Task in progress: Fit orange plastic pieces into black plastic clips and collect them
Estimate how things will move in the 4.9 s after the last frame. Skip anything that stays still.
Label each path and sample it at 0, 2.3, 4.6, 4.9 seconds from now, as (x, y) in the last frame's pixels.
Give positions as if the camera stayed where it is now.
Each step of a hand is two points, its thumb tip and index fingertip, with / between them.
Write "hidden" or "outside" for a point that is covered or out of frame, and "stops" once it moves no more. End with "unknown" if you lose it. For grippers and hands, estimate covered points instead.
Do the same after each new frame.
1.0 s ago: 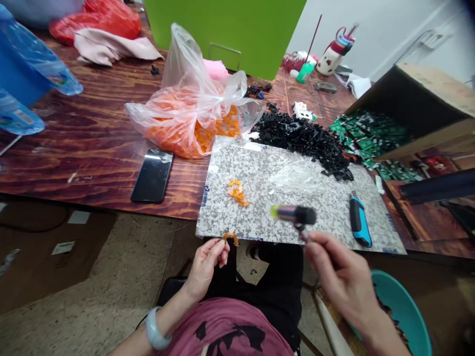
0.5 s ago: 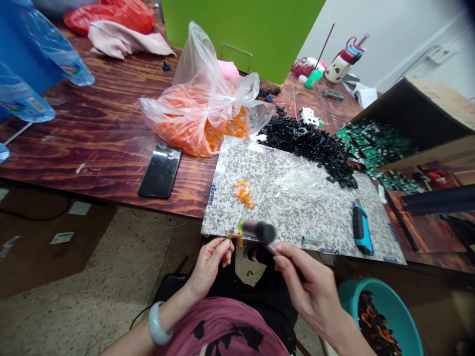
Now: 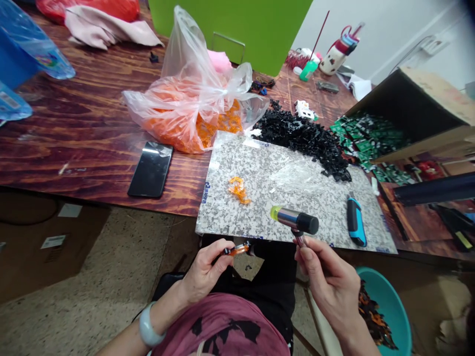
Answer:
small mallet with black handle: (304, 247) (374, 228) stops
right hand: (301, 254)/(298, 242) (293, 261)/(288, 260) (319, 169)/(319, 162) (327, 176)/(314, 175)

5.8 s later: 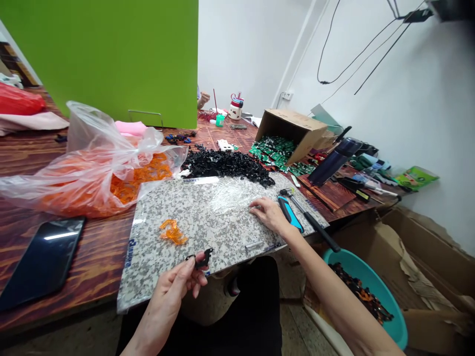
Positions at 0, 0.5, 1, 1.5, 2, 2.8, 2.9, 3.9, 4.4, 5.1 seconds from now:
black plastic clip: (201, 259) (203, 260) (208, 266) (210, 266) (205, 266) (211, 279) (208, 285) (209, 277) (203, 277) (200, 276)
left hand: (193, 259)/(206, 258) (199, 261)/(213, 259) (203, 271)/(212, 292) (206, 272)/(211, 296) (201, 269)/(205, 294) (207, 290)/(208, 315) (207, 295)/(208, 323) (203, 278)/(213, 284) (201, 279)/(213, 287) (198, 278)/(207, 294)
right hand: (251, 209)/(250, 210) (224, 262)/(224, 268) (214, 280)/(212, 290) (214, 280)/(213, 292) (209, 284)/(208, 282) (218, 287)/(213, 284) (215, 293)/(213, 291) (217, 282)/(214, 275) (215, 280)/(211, 279) (205, 294)/(199, 301)

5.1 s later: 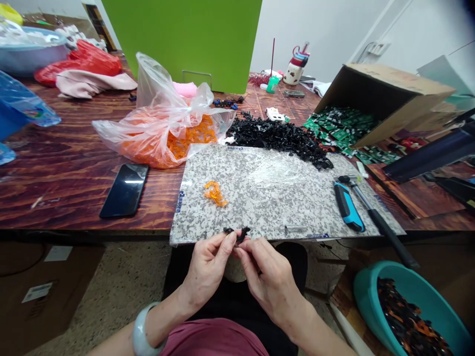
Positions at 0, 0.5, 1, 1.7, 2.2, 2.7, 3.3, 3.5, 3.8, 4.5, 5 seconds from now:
black plastic clip: (238, 235) (242, 238) (242, 241) (237, 264) (240, 248) (229, 252) (236, 247) (240, 244) (247, 242) (251, 246) (240, 249)
left hand: (236, 237)/(243, 254) (238, 237)/(243, 255) (236, 246)/(236, 264) (238, 256)/(238, 278) (237, 242)/(242, 254) (225, 250)/(232, 264) (233, 251)/(238, 271) (241, 251)/(243, 271) (247, 247)/(248, 266) (248, 249)/(251, 265) (239, 255)/(238, 275)
right hand: (243, 253)/(237, 257) (246, 253)/(242, 258) (245, 248)/(251, 260) (241, 268)/(257, 262) (242, 260)/(242, 247) (229, 262)/(231, 257) (238, 255)/(241, 246) (248, 245)/(247, 243) (256, 241)/(253, 240) (263, 239)/(254, 239) (251, 250)/(246, 252)

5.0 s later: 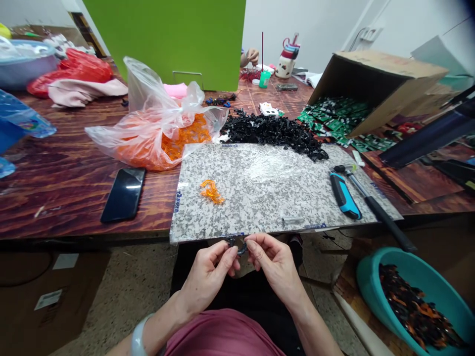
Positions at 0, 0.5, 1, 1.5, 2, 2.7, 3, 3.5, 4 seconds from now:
black plastic clip: (237, 243) (230, 243) (236, 247) (241, 246) (243, 246) (220, 240) (209, 237) (203, 237) (223, 234)
orange plastic piece: hidden hidden hidden hidden hidden hidden hidden (207, 182) (235, 224)
left hand: (236, 249)/(237, 268) (228, 246)/(239, 248) (237, 248)/(242, 261) (239, 249)/(244, 266) (238, 246)/(238, 266) (228, 250)/(228, 271) (203, 235)/(212, 254) (195, 236)/(205, 251) (216, 235)/(222, 252)
right hand: (248, 243)/(244, 246) (242, 247)/(239, 251) (244, 245)/(237, 242) (245, 248)/(243, 253) (246, 240)/(244, 255) (232, 247)/(232, 259) (217, 188)/(220, 193) (210, 176)/(215, 180) (241, 223)/(238, 218)

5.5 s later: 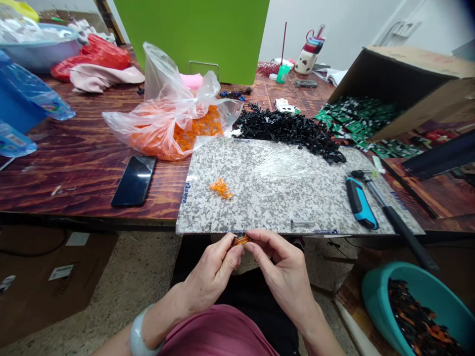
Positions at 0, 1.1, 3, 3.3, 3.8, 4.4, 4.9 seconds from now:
black plastic clip: (240, 236) (241, 248) hidden hidden hidden hidden hidden
orange plastic piece: (241, 241) (243, 254) hidden hidden hidden hidden hidden
black plastic clip: hidden hidden (320, 185) (309, 188) (262, 221) (233, 228) (227, 227)
black plastic clip: hidden hidden (320, 198) (310, 202) stops
left hand: (241, 246)/(240, 263) (243, 258)/(250, 252) (241, 258)/(246, 261) (242, 260)/(249, 265) (243, 233)/(254, 237) (230, 228)/(240, 229) (223, 226)/(233, 226)
right hand: (251, 246)/(246, 236) (256, 254)/(249, 249) (333, 189)/(325, 188) (323, 189)/(314, 187) (276, 212)/(266, 210) (263, 178)/(258, 177) (260, 183)/(258, 184)

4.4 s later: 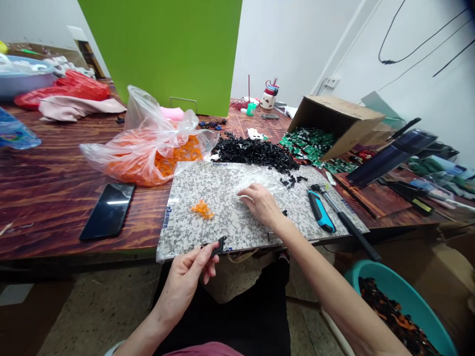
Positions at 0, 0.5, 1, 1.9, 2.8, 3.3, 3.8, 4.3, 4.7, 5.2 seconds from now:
black plastic clip: (216, 247) (210, 247) (208, 243) (216, 240) (216, 239) (217, 246) (209, 258) (209, 255) (209, 257) (211, 252)
thin white pin: hidden hidden (242, 191) (215, 244) hidden hidden hidden hidden hidden hidden
left hand: (213, 248)/(223, 248) (206, 246)/(216, 245) (203, 245)/(216, 244) (211, 246)/(221, 262) (213, 240)/(222, 245) (212, 250)/(209, 271) (209, 260)/(210, 281) (206, 254)/(207, 275) (207, 264)/(205, 286) (209, 245)/(211, 268)
right hand: (241, 197)/(237, 197) (239, 202)/(238, 203) (243, 192)/(243, 192) (223, 254)/(218, 259) (220, 251)/(220, 252) (221, 254)/(222, 248) (216, 267)/(221, 262) (214, 266)/(217, 260) (211, 268)/(220, 273) (212, 263)/(220, 263)

